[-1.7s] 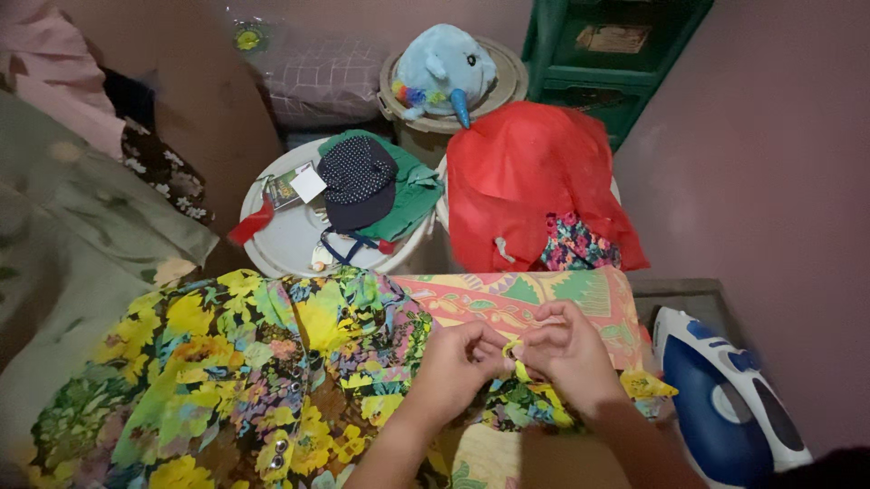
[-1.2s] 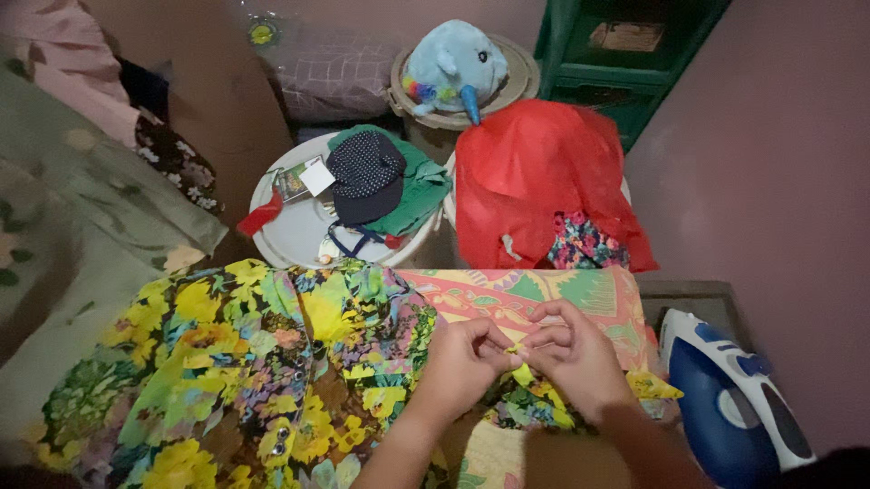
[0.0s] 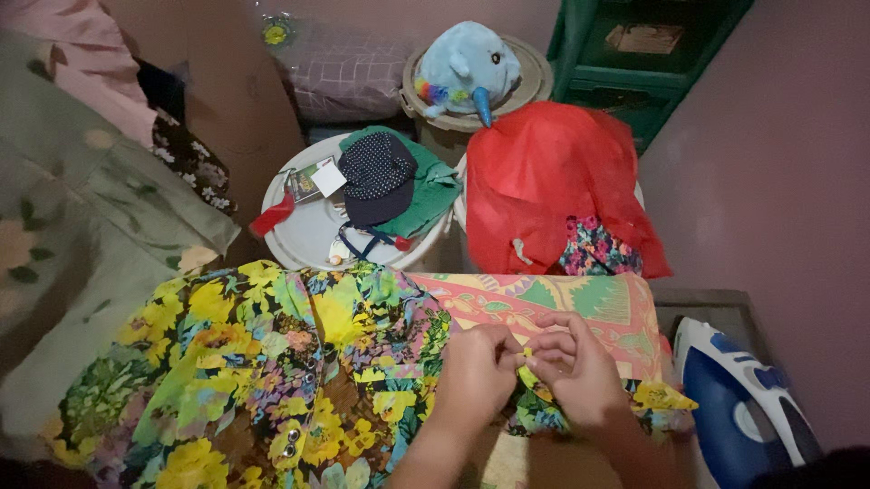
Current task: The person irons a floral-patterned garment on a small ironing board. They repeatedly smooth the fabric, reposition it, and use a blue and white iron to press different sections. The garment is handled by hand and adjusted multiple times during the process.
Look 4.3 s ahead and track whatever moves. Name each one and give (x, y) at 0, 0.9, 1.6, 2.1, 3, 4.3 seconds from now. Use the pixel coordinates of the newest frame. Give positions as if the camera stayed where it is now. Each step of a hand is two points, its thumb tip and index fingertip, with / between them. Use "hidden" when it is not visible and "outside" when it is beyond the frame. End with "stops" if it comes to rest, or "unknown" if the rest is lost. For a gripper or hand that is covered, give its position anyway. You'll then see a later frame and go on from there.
yellow floral garment: (321, 378) (319, 374) (328, 367) (335, 355) (336, 364) (347, 365)
left hand: (508, 355)/(511, 352) (521, 380)/(526, 360) (462, 336)/(467, 332) (433, 333)/(423, 314) (391, 318)/(373, 311) (592, 458)/(607, 441)
right hand: (530, 365)/(540, 327) (603, 342)/(594, 332) (601, 383)/(611, 391) (585, 377)/(597, 371) (659, 374)/(659, 343) (595, 376)/(610, 381)

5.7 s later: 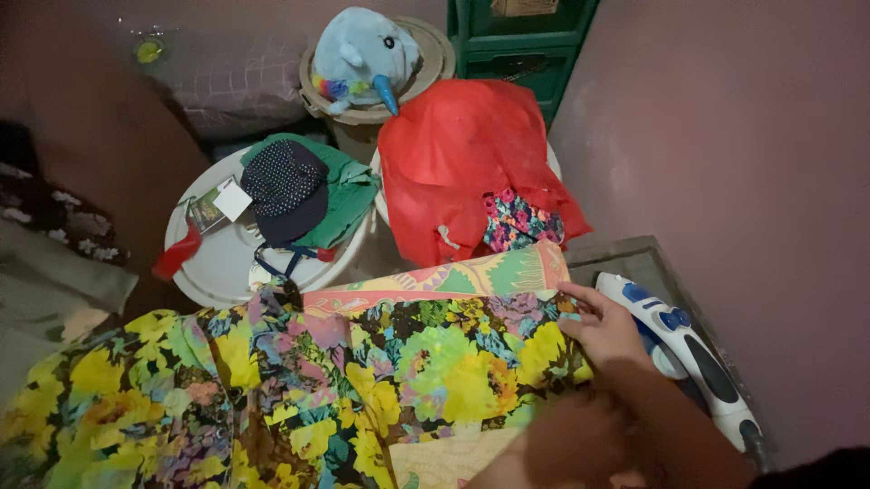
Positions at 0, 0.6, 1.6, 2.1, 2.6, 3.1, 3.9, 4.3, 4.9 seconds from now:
yellow floral garment: (285, 397) (293, 396) (282, 391) (301, 380) (299, 386) (305, 381) (302, 390) (302, 390) (281, 400)
blue and white iron: (684, 356) (684, 356) (684, 356) (684, 356) (684, 356) (684, 356) (663, 361) (676, 362) (528, 349)
left hand: (572, 423)/(583, 406) (339, 332)/(327, 314) (516, 330)/(527, 306) (539, 323)/(542, 303) (542, 310)/(554, 287) (571, 294)/(569, 286) (561, 384)/(532, 320) (508, 354)/(486, 294) (320, 345)/(317, 319)
right hand: (560, 323)/(558, 288) (570, 374)/(593, 368) (592, 376)/(600, 372) (571, 397)/(590, 399) (579, 419)/(580, 409) (579, 426)/(584, 418) (662, 360)/(680, 354) (669, 327)/(693, 359) (519, 326)/(546, 351)

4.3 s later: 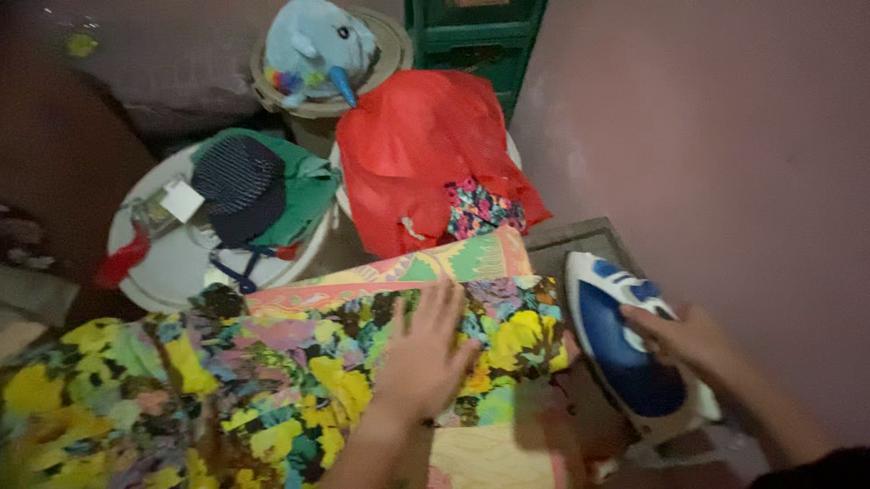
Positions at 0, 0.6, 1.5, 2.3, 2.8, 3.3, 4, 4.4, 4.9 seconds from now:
yellow floral garment: (265, 394) (246, 401) (219, 391) (219, 397) (224, 396) (225, 399) (236, 396) (238, 398) (226, 403)
blue and white iron: (633, 342) (490, 335) (342, 364) (351, 380) (346, 374) (299, 338) (398, 373) (364, 363) (287, 340)
left hand: (476, 342)/(453, 285) (286, 344)/(282, 317) (246, 317)/(246, 314) (245, 329)/(236, 329) (243, 323)/(235, 320) (247, 336)/(230, 327) (220, 337)/(231, 324) (196, 364)/(203, 332) (219, 335)/(218, 337)
right hand: (626, 310)/(648, 339) (484, 314)/(512, 337) (326, 354)/(364, 352) (337, 371)/(380, 362) (332, 365)/(376, 357) (280, 325)/(312, 308) (389, 375)/(415, 361) (359, 362)/(386, 345) (269, 337)/(308, 324)

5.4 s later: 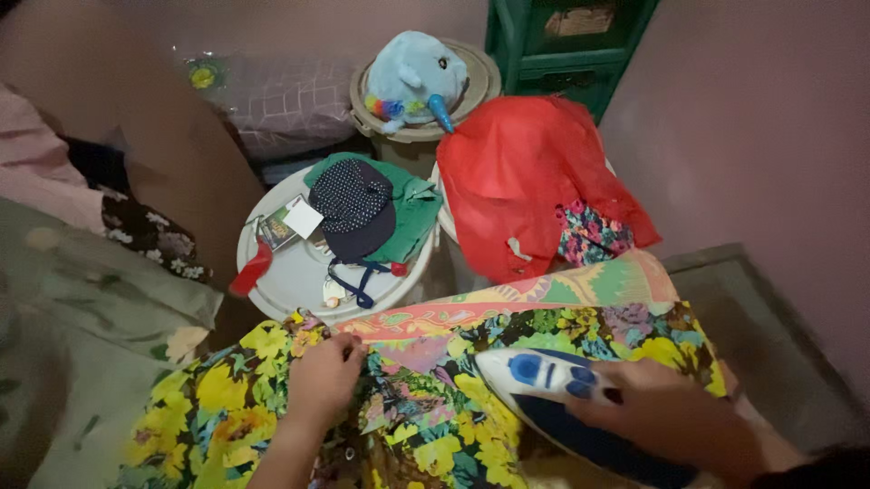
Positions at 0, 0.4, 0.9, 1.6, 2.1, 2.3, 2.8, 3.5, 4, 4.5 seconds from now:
yellow floral garment: (377, 418) (372, 417) (363, 422) (373, 449) stops
blue and white iron: (578, 407) (529, 394) (467, 371) (600, 411) (596, 388) (589, 366) (587, 351) (632, 377) (612, 327) (671, 402)
left hand: (363, 347)/(356, 350) (361, 345)/(355, 349) (350, 343)/(343, 335) (489, 392)/(455, 345) (494, 399)/(455, 350) (495, 398)/(456, 352) (499, 407)/(479, 351) (504, 404)/(476, 350) stops
right hand: (567, 405)/(582, 385) (514, 389)/(538, 373) (445, 354)/(461, 338) (607, 413)/(630, 398) (608, 380)/(587, 350) (574, 334)/(599, 343) (568, 318)/(600, 332) (636, 374)/(630, 340) (593, 282)/(631, 264) (665, 368)/(698, 375)

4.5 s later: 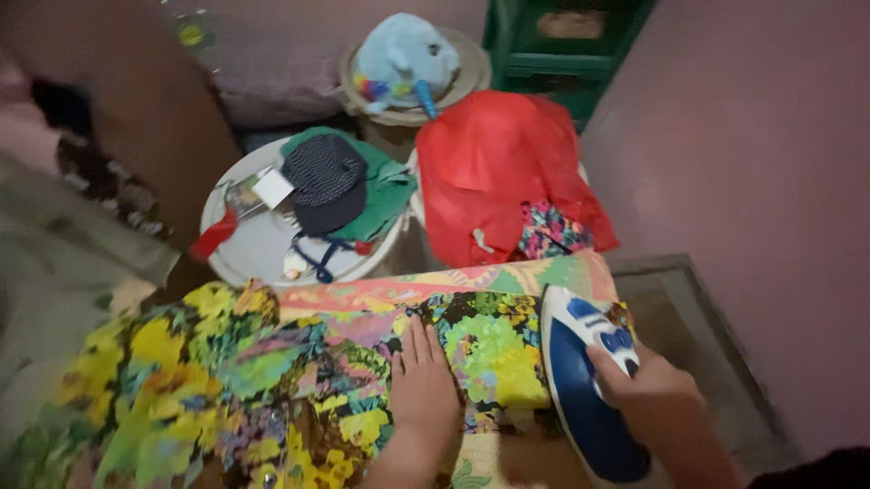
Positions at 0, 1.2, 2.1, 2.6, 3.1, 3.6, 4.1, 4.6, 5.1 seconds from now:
yellow floral garment: (306, 398) (306, 398) (309, 387) (303, 378) (297, 389) (309, 400) (307, 402) (298, 399) (302, 395)
blue and white iron: (598, 380) (624, 323) (462, 382) (479, 390) (424, 350) (429, 355) (508, 409) (412, 345) (392, 336)
left hand: (446, 384)/(423, 329) (485, 379)/(490, 332) (348, 313)/(344, 303) (345, 305)/(336, 306) (319, 312)/(312, 300) (309, 312)/(302, 298) (311, 314)/(311, 308) (307, 314)/(295, 301) (304, 312)/(295, 299)
right hand: (594, 347)/(626, 357) (619, 291)/(639, 312) (462, 386)/(490, 376) (493, 409)/(501, 365) (407, 340)/(434, 324) (415, 336)/(443, 325) (496, 393)/(516, 374) (392, 321)/(422, 311) (371, 318)/(402, 311)

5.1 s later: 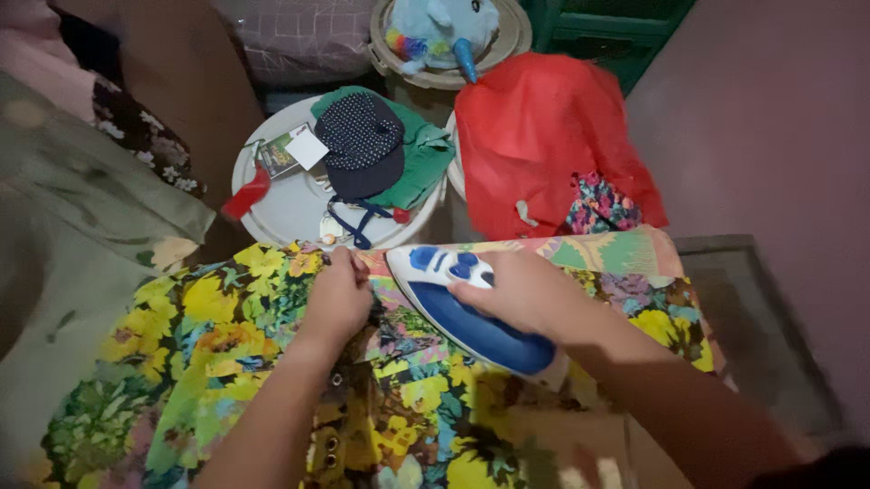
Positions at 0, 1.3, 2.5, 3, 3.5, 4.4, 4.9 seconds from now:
yellow floral garment: (364, 364) (386, 370) stops
blue and white iron: (472, 310) (662, 404) (718, 380) (729, 375) (716, 313) (593, 317) (600, 326)
left hand: (363, 280)/(355, 267) (535, 353)/(509, 303) (539, 355)/(520, 298) (598, 363)/(580, 305) (589, 360)/(572, 303) (523, 333)/(490, 290) (521, 335)/(491, 290)
right hand: (454, 291)/(478, 285) (668, 397)/(692, 407) (724, 358)/(737, 381) (737, 350)/(751, 367) (714, 268)/(724, 303) (579, 281)/(605, 287) (604, 310)/(597, 286)

